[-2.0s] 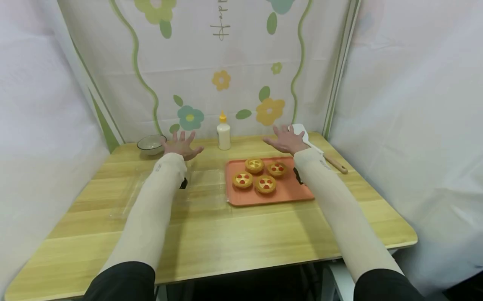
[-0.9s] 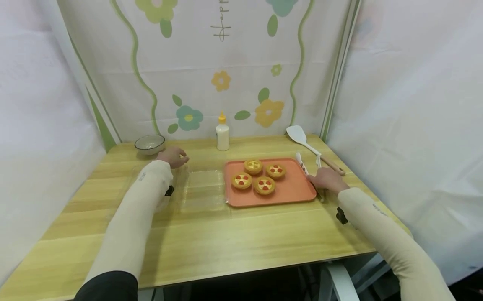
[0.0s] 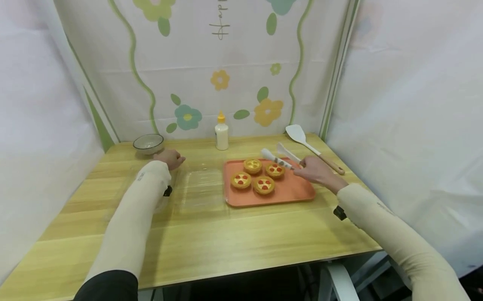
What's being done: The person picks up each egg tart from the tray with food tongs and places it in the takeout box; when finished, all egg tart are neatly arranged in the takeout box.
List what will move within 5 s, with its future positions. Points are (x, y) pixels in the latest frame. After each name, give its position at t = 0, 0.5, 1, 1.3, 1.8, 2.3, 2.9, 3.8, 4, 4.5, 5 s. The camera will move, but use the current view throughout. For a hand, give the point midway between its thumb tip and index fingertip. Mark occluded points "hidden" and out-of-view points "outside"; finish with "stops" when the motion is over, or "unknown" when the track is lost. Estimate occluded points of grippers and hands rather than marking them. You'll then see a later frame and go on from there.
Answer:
white-tipped food tongs: (288, 161) (268, 170) (267, 170) (263, 166) (228, 171) (214, 186) (210, 190) (226, 172) (245, 167) (258, 178) (258, 180)
egg tart with yellow topping: (252, 166) (252, 166) (252, 165) (247, 159) (209, 168) (196, 187) (193, 191) (190, 194) stops
right hand: (302, 173) (281, 181) (280, 180) (276, 177) (245, 181) (232, 190) (230, 193) (245, 180) (265, 174) (278, 184) (278, 185)

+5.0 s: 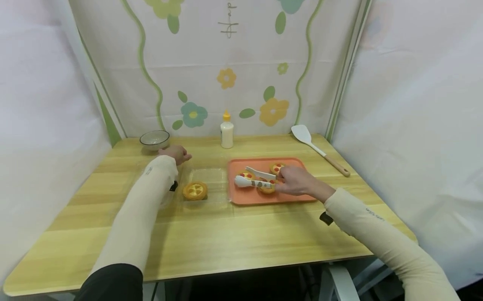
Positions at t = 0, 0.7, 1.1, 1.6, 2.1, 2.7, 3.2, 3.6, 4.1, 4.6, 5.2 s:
white-tipped food tongs: (263, 181) (248, 162) (224, 169) (212, 176) (212, 176) (255, 158) (285, 168) (291, 174) (291, 174) (271, 166) (231, 168)
egg tart with red topping: (246, 178) (232, 157) (210, 166) (200, 173) stops
egg tart with red topping: (278, 169) (278, 169) (278, 169) (278, 169) (278, 169) (278, 169) (278, 169) (278, 169) (280, 168) (258, 159) (220, 164)
right hand: (283, 186) (266, 171) (239, 178) (227, 184) (227, 182) (272, 168) (300, 178) (304, 186) (307, 185) (286, 177) (247, 178)

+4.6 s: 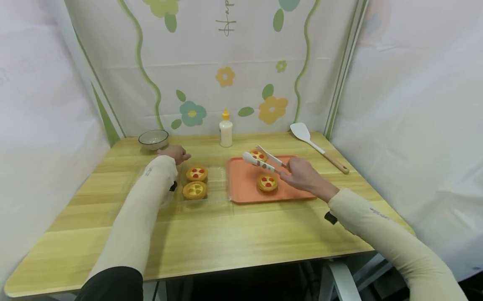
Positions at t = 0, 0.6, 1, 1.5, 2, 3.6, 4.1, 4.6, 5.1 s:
white-tipped food tongs: (271, 164) (231, 167) (227, 169) (232, 168) (236, 168) (227, 172) (221, 173) (219, 173) (231, 170)
egg tart with red topping: (257, 156) (219, 162) (214, 165) (218, 168) stops
right hand: (285, 175) (246, 176) (242, 176) (246, 174) (252, 170) (243, 177) (237, 174) (236, 175) (246, 174)

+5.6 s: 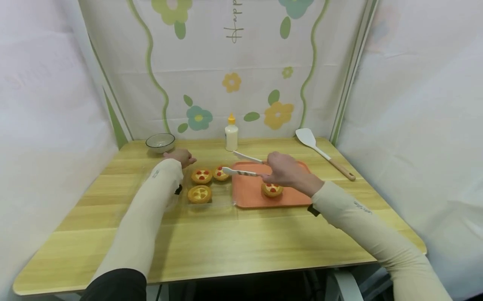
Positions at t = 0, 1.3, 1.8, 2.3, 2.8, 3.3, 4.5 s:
white-tipped food tongs: (250, 169) (290, 194) (277, 180) (243, 182) (236, 185) (236, 185) (241, 170)
egg tart with red topping: (272, 189) (270, 186) (256, 173) (223, 177) (219, 183) (219, 185) (220, 187)
right hand: (267, 175) (312, 202) (298, 189) (263, 186) (254, 186) (254, 188) (264, 176)

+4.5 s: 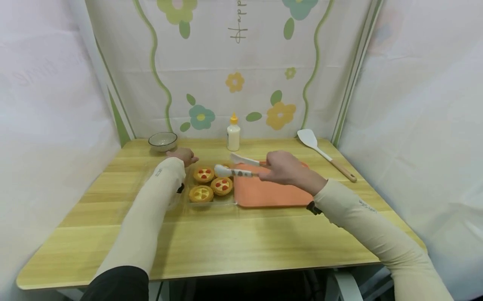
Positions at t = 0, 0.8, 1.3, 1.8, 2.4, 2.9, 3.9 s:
white-tipped food tongs: (244, 170) (318, 165) (323, 175) (321, 171) (327, 179) stops
left hand: (193, 160) (194, 161) (180, 149) (128, 160) (126, 172) (167, 137) (228, 185)
right hand: (266, 176) (324, 180) (333, 191) (326, 182) (291, 178) (291, 181) (236, 161)

